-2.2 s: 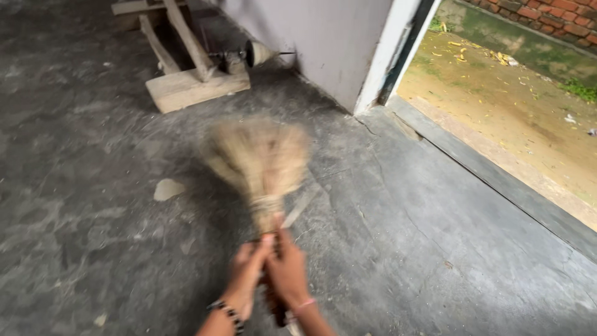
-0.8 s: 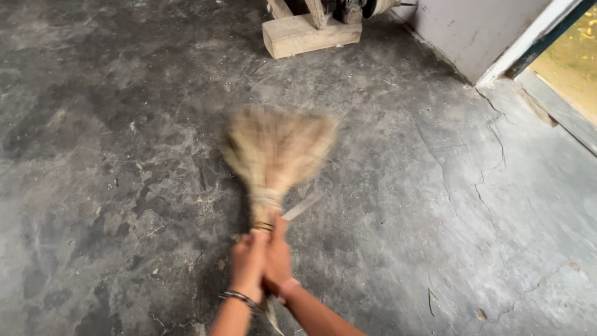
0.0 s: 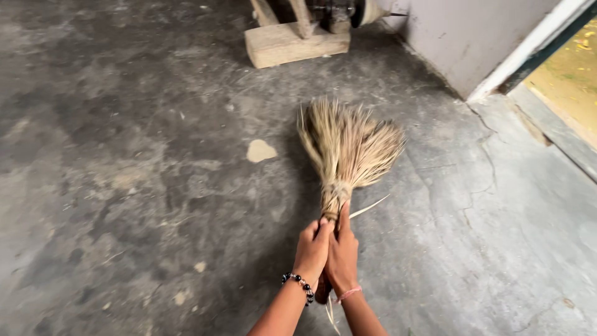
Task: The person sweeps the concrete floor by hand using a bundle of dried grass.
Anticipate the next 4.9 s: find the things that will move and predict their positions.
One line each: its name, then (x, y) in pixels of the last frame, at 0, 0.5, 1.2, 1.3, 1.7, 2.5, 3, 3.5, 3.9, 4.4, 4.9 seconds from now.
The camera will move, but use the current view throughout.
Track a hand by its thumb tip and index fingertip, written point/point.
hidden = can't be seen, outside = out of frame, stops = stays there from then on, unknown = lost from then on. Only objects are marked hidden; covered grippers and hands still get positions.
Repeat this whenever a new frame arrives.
dried grass hand broom: (339, 183) (229, 170) (396, 167) (365, 144) (354, 143) (387, 105) (363, 102) (359, 132) (294, 149) (289, 165) (335, 166)
left hand: (327, 219)/(333, 229) (238, 205)/(247, 214) (383, 199)/(378, 214) (353, 179)/(355, 197) (339, 178)/(337, 178) (397, 133)/(383, 132) (359, 127)/(339, 129) (347, 164)/(338, 158) (300, 193)/(287, 189) (282, 210)/(283, 214) (311, 203)/(314, 203)
right hand: (326, 225)/(346, 202) (245, 210)/(248, 176) (380, 201)/(401, 182) (356, 182)/(372, 164) (342, 179)/(359, 165) (384, 133)/(391, 120) (356, 134)/(363, 116) (344, 168)/(360, 150) (304, 198)/(311, 169) (288, 206)/(296, 178) (314, 203)/(340, 184)

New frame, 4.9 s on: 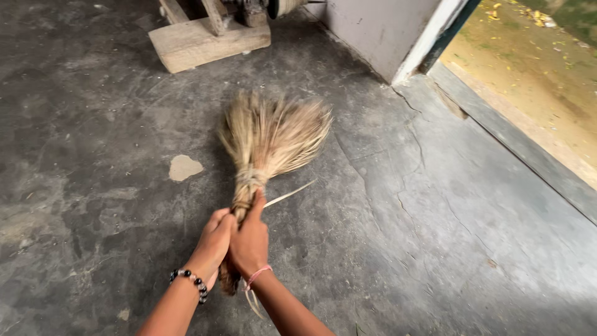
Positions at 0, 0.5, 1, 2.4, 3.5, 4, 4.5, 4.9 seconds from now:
dried grass hand broom: (254, 172) (190, 168) (143, 210) (306, 256) (263, 249) (267, 275) (13, 332) (233, 333)
left hand: (232, 217)/(238, 215) (183, 231)/(185, 216) (140, 272)/(135, 262) (287, 306)/(280, 285) (260, 328)/(255, 310) outside/(252, 319) outside outside
right hand: (235, 218)/(262, 191) (184, 233)/(210, 186) (141, 278)/(163, 235) (290, 313)/(314, 276) outside/(276, 293) outside/(277, 309) outside outside

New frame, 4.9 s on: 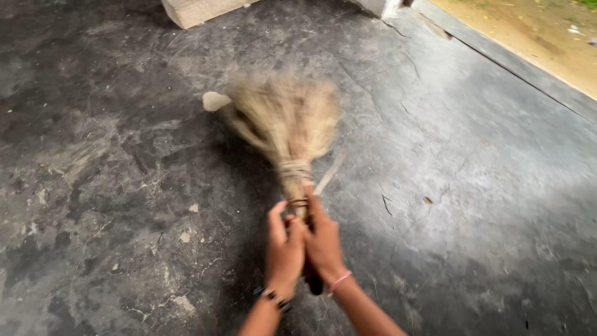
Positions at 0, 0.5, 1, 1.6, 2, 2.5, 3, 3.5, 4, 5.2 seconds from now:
dried grass hand broom: (293, 162) (231, 173) (196, 192) (353, 206) (553, 261) (468, 228) (513, 251) (594, 305) (580, 263) (572, 248)
left hand: (295, 220)/(286, 206) (236, 212)/(233, 210) (214, 225)/(220, 221) (365, 261)/(364, 245) (535, 306)/(527, 292) (468, 269)/(458, 259) (499, 293)/(488, 277) (553, 329)/(547, 302) (536, 285)/(530, 258) (536, 262)/(534, 244)
right hand: (294, 217)/(310, 182) (239, 213)/(245, 182) (227, 231)/(225, 207) (377, 279)/(378, 234) (546, 318)/(562, 293) (481, 275)/(485, 249) (518, 303)/(532, 276) outside/(593, 327) (547, 297)/(576, 282) (544, 274)/(568, 265)

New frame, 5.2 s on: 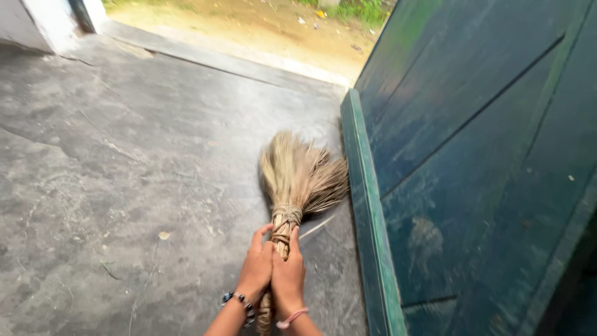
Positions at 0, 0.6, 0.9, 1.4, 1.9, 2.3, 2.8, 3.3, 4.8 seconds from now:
dried grass hand broom: (288, 209) (310, 174) (266, 163) (160, 132) (259, 131) (293, 178) (207, 182) (225, 190) (163, 211)
left hand: (269, 238)/(269, 220) (297, 198)/(295, 192) (257, 207)/(257, 197) (167, 153)/(170, 150) (242, 157)/(241, 157) (261, 208)/(259, 194) (191, 240)/(184, 222) (190, 243)/(187, 223) (141, 276)/(138, 249)
right hand: (274, 248)/(294, 224) (302, 201)/(318, 185) (260, 203)/(278, 180) (162, 164)/(174, 138) (263, 140)/(241, 156) (296, 198)/(267, 191) (202, 232)/(225, 201) (207, 232)/(234, 206) (150, 274)/(185, 229)

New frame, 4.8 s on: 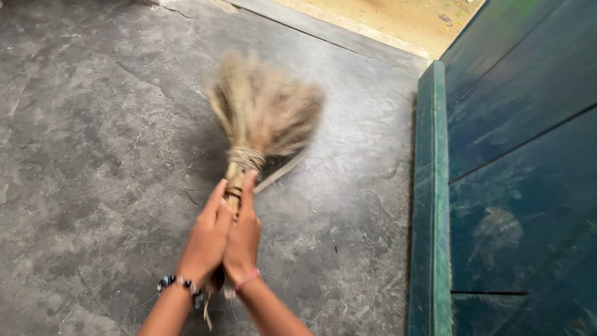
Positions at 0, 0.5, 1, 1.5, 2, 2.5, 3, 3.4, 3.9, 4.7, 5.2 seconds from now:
dried grass hand broom: (247, 153) (268, 154) (282, 219) (242, 202) (359, 212) (319, 287) (295, 306) (286, 324) outside outside outside
left hand: (226, 201)/(223, 181) (258, 190)/(252, 176) (258, 257)/(258, 232) (244, 249)/(234, 226) (340, 245)/(336, 223) outside/(298, 326) outside outside outside outside outside
right hand: (232, 201)/(262, 172) (265, 173)/(252, 178) (279, 253)/(253, 254) (246, 251)/(256, 212) (372, 243)/(334, 243) outside/(334, 319) outside outside outside outside outside

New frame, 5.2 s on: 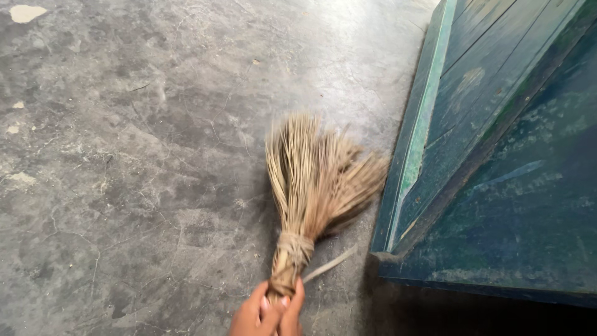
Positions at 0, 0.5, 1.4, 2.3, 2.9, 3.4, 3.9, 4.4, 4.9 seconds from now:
dried grass hand broom: (298, 233) (199, 212) (263, 251) (272, 211) outside (161, 175) outside outside (132, 263)
left hand: (280, 300)/(275, 277) (191, 277)/(182, 285) (237, 312)/(233, 304) (254, 262)/(253, 262) outside (105, 234)/(138, 228) outside outside outside
right hand: (267, 295)/(295, 269) (178, 277)/(209, 248) (220, 317)/(253, 290) (240, 264)/(255, 248) outside (136, 217)/(169, 191) outside outside (120, 335)/(162, 287)

